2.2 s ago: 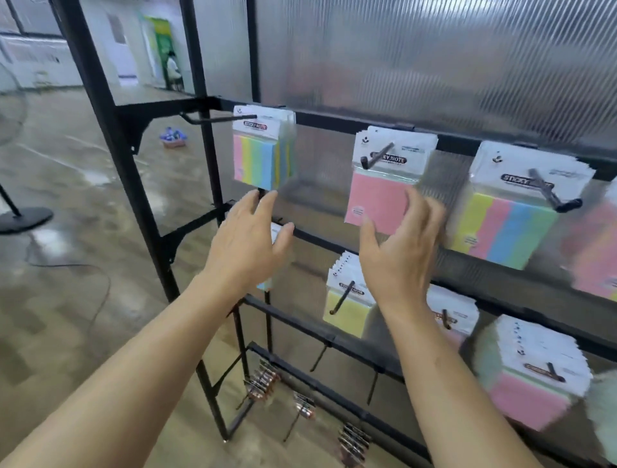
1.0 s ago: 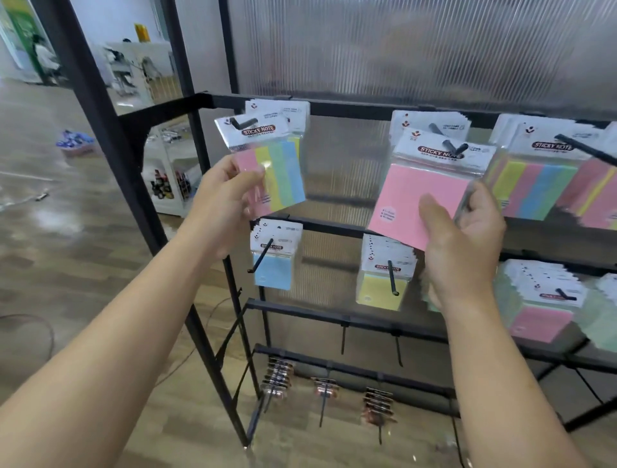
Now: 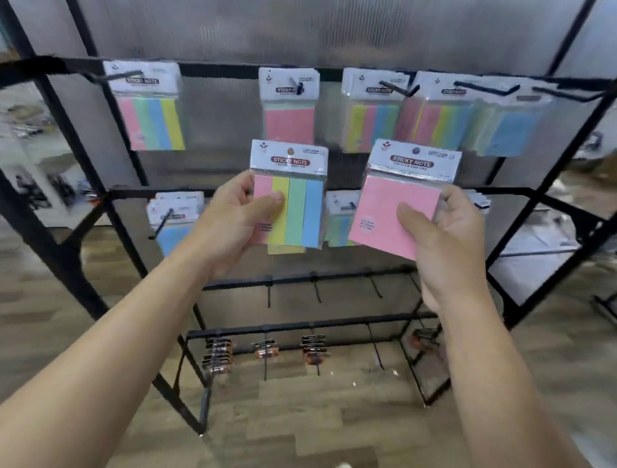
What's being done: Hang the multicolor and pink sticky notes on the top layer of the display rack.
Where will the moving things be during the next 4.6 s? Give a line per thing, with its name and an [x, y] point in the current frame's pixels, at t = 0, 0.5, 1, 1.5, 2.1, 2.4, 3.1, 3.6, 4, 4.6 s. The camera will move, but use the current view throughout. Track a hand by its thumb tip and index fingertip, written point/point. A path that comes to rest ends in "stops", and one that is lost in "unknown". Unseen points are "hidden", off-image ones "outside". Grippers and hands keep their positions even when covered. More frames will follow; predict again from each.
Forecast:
multicolor striped sticky note pack: [287, 195] [520, 230] outside outside outside outside outside outside outside outside
pink sticky note pack: [402, 201] [609, 262] outside outside outside outside outside outside outside outside
left hand: [280, 194]/[290, 180] [502, 231]/[505, 218] outside outside outside outside outside outside outside outside
right hand: [399, 207]/[411, 195] [600, 265]/outside outside outside outside outside outside outside outside outside

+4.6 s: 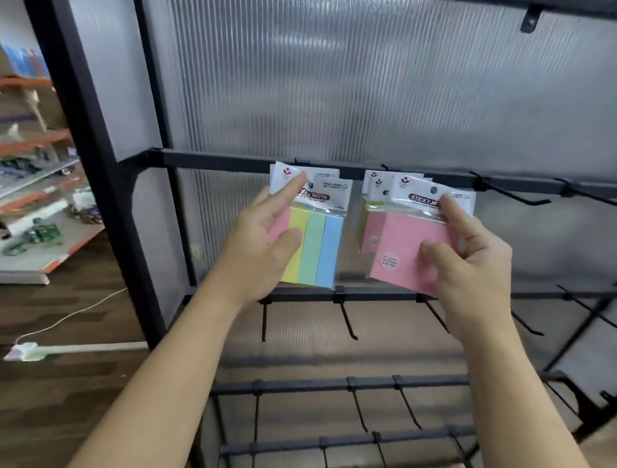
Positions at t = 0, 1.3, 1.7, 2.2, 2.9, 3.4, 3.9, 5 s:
multicolor striped sticky note pack: [308, 232] [312, 211] [310, 210] [315, 212] hidden hidden hidden hidden
pink sticky note pack: [419, 237] [401, 222] [395, 214] [393, 225] hidden hidden hidden hidden
left hand: [299, 230]/[307, 171] [297, 216]/[292, 168] [297, 217]/[286, 179] [200, 324]/[176, 281] outside unknown
right hand: [425, 244]/[439, 198] [404, 228]/[413, 183] [395, 223]/[412, 188] [266, 305]/[258, 268] outside unknown

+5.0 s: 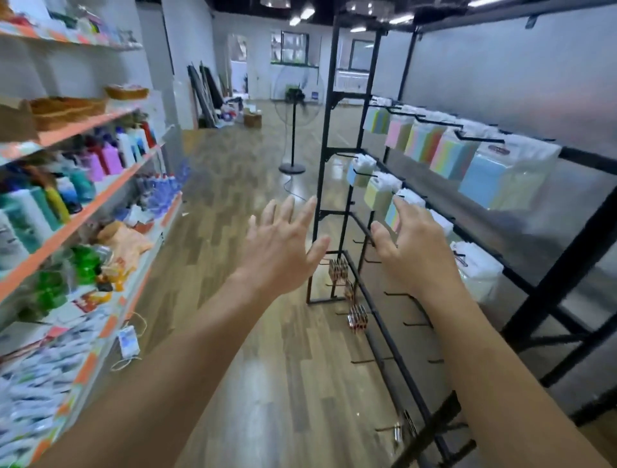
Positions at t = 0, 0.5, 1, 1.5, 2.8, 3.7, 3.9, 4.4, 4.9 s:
multicolor striped sticky note pack: [376, 116] [376, 116] [376, 116] [374, 118] [331, 114] [346, 204] [359, 238] outside hidden
pink sticky note pack: [397, 128] [397, 128] [397, 128] [398, 127] [334, 114] [317, 216] [316, 259] outside hidden
left hand: [327, 233]/[313, 191] [318, 155]/[314, 136] [340, 139]/[342, 126] [370, 122]/[369, 117] [329, 106]/[332, 102] [343, 203]/[355, 198] [355, 238]/[369, 234] outside unknown
right hand: [375, 224]/[390, 202] [356, 158]/[370, 140] [370, 142]/[388, 131] [392, 130]/[406, 124] [339, 110]/[334, 109] [314, 223]/[322, 207] [312, 269]/[318, 248] outside unknown

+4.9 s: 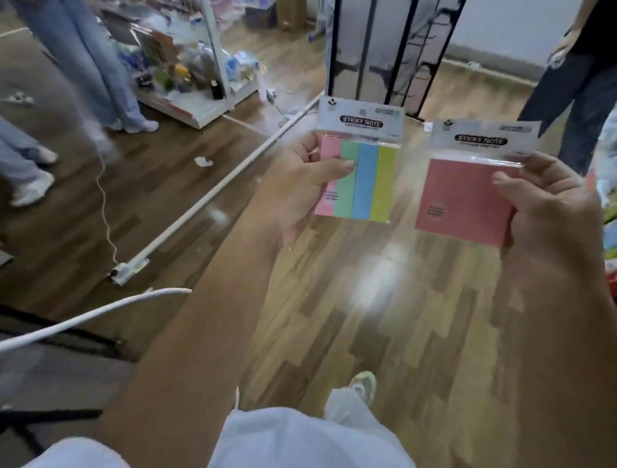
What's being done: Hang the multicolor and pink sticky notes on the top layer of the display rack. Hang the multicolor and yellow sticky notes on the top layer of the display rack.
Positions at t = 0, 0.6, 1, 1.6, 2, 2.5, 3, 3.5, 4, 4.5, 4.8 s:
multicolor striped sticky note pack: [357, 161] [425, 42] outside outside outside outside outside outside outside outside hidden
pink sticky note pack: [474, 183] [478, 54] outside outside outside outside outside outside outside hidden hidden
left hand: [346, 173]/[353, 149] [420, 52]/[416, 43] outside outside outside outside outside outside outside outside outside
right hand: [492, 174]/[502, 154] [485, 53]/[491, 37] outside outside outside outside outside outside outside outside outside

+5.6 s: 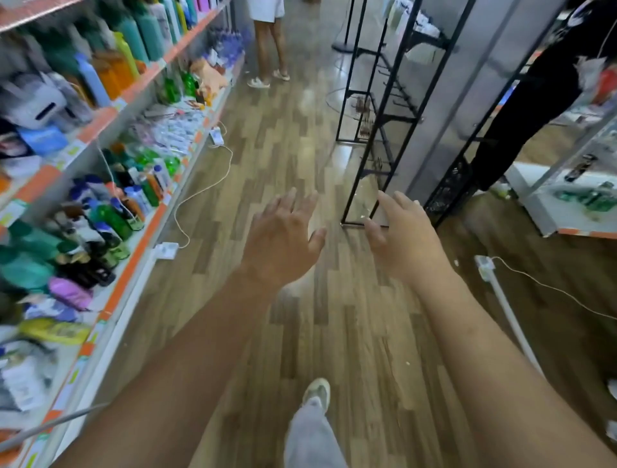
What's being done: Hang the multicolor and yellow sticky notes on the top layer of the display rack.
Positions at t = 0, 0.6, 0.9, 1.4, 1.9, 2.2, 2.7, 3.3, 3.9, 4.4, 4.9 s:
left hand: [323, 225]/[312, 185] [318, 78]/[309, 64] [315, 32]/[311, 19] [342, 4]/outside outside outside outside outside outside outside outside
right hand: [367, 218]/[379, 191] [349, 75]/[357, 62] [344, 32]/[355, 24] outside outside outside outside outside outside outside outside

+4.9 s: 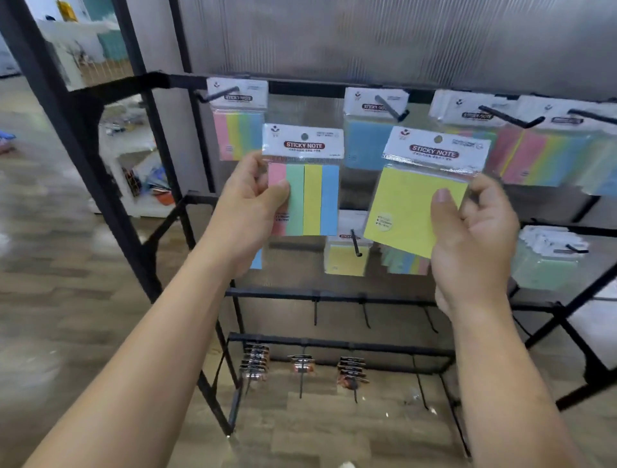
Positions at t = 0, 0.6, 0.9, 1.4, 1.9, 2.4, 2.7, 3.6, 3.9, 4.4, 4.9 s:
multicolor striped sticky note pack: [303, 181] [606, 255] outside outside outside outside outside outside outside outside outside
yellow sticky note pack: [424, 193] outside outside outside outside outside outside outside outside outside outside
left hand: [284, 184]/[292, 160] [593, 258]/[612, 241] outside outside outside outside outside outside outside outside outside
right hand: [436, 191]/[449, 190] outside outside outside outside outside outside outside outside outside outside

